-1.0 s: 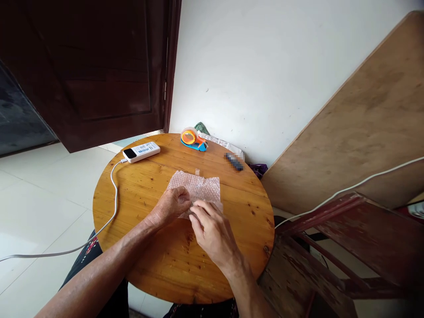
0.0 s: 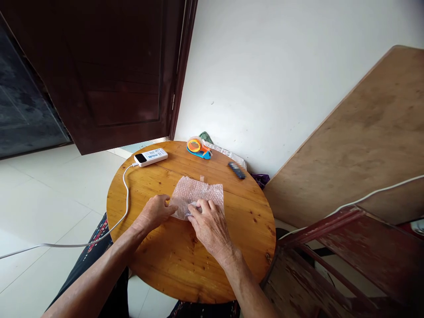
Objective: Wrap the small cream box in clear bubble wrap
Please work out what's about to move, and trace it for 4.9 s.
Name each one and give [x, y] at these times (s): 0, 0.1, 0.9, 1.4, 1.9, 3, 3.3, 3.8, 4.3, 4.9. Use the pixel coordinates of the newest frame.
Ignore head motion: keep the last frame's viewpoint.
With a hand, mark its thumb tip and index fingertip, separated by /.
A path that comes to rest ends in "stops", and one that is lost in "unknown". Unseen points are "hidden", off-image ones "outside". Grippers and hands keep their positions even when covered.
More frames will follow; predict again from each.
clear pinkish bubble wrap sheet: [197, 198] [197, 198] [209, 205] [207, 203] [204, 201] [201, 200] stops
left hand: [174, 206]/[173, 207] [177, 206]/[177, 205] [194, 213]/[192, 218] [200, 215]/[202, 212] [201, 216]/[204, 213] [196, 214]/[202, 198] [196, 215]/[202, 191] [196, 216]/[204, 192] [197, 216]/[207, 207] [197, 215]/[207, 208]
right hand: [190, 217]/[189, 210] [190, 217]/[189, 211] [225, 218]/[227, 209] [215, 214]/[222, 201] [207, 204]/[211, 194] [213, 210]/[210, 194] [214, 197]/[201, 183] [206, 192]/[194, 184] [209, 189]/[213, 183] [204, 186]/[205, 187]

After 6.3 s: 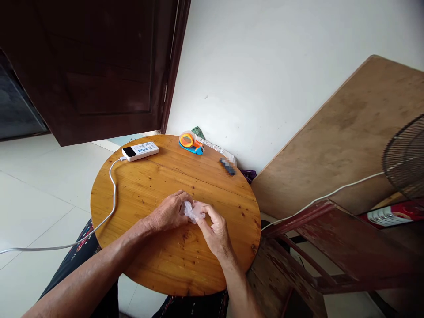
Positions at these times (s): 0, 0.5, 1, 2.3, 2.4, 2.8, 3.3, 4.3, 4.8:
clear pinkish bubble wrap sheet: [192, 211] [189, 207] [188, 205] stops
left hand: [189, 215]/[192, 206] [192, 203]/[184, 203] [185, 208]/[184, 199] [186, 205]/[184, 202] [186, 205]/[185, 201] [186, 204]/[186, 200] [186, 201]/[182, 179] [187, 193]/[184, 181] [184, 207]/[188, 195]
right hand: [197, 214]/[196, 214] [192, 201]/[193, 202] [192, 195]/[192, 194] [195, 191]/[196, 195] [191, 191]/[192, 194] [191, 193]/[193, 196] [190, 189]/[190, 186] [193, 191]/[190, 194] [194, 190]/[191, 187]

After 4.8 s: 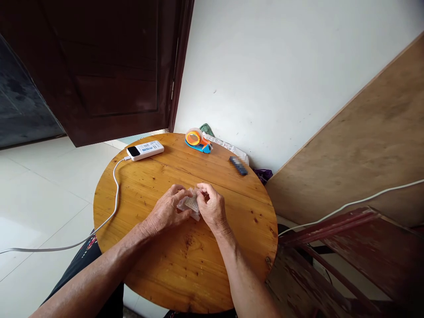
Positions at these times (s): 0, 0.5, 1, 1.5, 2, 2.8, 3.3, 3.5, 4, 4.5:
left hand: [188, 210]/[193, 198] [189, 208]/[193, 198] [190, 208]/[191, 196] [190, 209]/[193, 201] [190, 208]/[192, 203] [190, 209]/[192, 203] [183, 196]/[182, 193] [187, 195]/[184, 193] [187, 200]/[187, 195] [186, 201]/[187, 196]
right hand: [199, 192]/[196, 188] [199, 195]/[196, 199] [200, 202]/[193, 204] [200, 204]/[193, 205] [198, 205]/[193, 210] [198, 204]/[195, 209] [203, 199]/[200, 199] [202, 201]/[199, 198] [197, 200]/[196, 197] [203, 188]/[204, 182]

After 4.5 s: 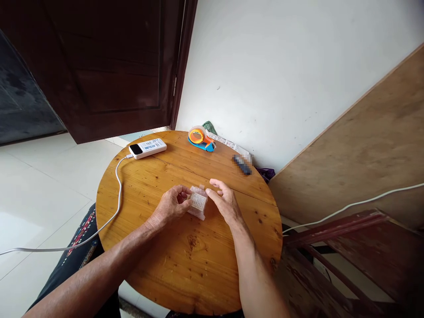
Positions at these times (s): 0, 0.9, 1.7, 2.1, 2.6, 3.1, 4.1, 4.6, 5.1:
left hand: [190, 201]/[190, 195] [192, 201]/[192, 192] [192, 200]/[194, 193] [193, 201]/[194, 193] [193, 201]/[194, 193] [191, 195]/[190, 190] [199, 199]/[194, 198] [193, 201]/[195, 196] [192, 199]/[196, 185]
right hand: [207, 188]/[208, 181] [201, 190]/[199, 193] [201, 204]/[196, 209] [201, 198]/[195, 199] [201, 203]/[194, 207] [204, 205]/[198, 196] [228, 180]/[225, 178] [217, 186]/[218, 178] [206, 190]/[211, 177]

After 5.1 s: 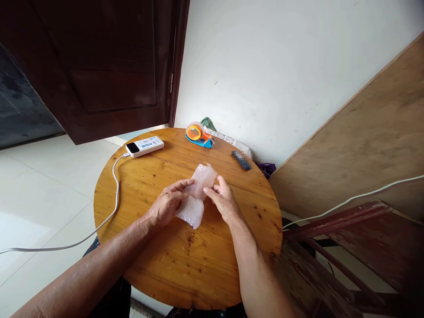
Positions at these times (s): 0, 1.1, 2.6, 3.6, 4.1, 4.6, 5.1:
clear pinkish bubble wrap sheet: [196, 196] [196, 191] [188, 215] [189, 212] [186, 208] [192, 207] [189, 198]
small cream box: hidden hidden [191, 203] [246, 202] stops
left hand: [189, 196]/[194, 182] [183, 193]/[185, 185] [176, 280]/[183, 283] [197, 244]/[194, 204] [199, 235]/[197, 204] [194, 224]/[193, 203] [190, 217]/[195, 194]
right hand: [204, 187]/[210, 174] [219, 191]/[217, 178] [220, 195]/[218, 186] [247, 206]/[248, 191] [177, 206]/[169, 201] [208, 200]/[208, 191] [211, 203]/[210, 190]

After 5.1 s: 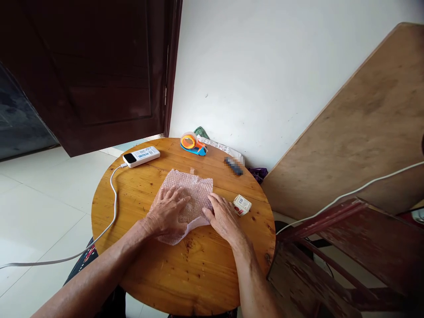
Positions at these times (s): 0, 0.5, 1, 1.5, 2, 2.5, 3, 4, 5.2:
clear pinkish bubble wrap sheet: [185, 204] [183, 214] [185, 217] [185, 217] [187, 216] [192, 199] [192, 197] [190, 196] [203, 201]
small cream box: [242, 205] [242, 205] [197, 198] [192, 202] [189, 207] [193, 208] stops
left hand: [187, 223]/[191, 200] [205, 259]/[205, 219] [207, 259]/[213, 218] [185, 243]/[183, 201] [173, 245]/[181, 220] [178, 213]/[181, 217] [183, 200]/[184, 203] [174, 198]/[173, 195] [184, 213]/[190, 216]
right hand: [207, 207]/[206, 195] [232, 201]/[236, 184] [194, 197]/[196, 187] [193, 210]/[191, 194] [191, 215]/[187, 199] [208, 206]/[197, 196] [198, 205]/[201, 208] [189, 211]/[187, 211] [213, 212]/[211, 197]

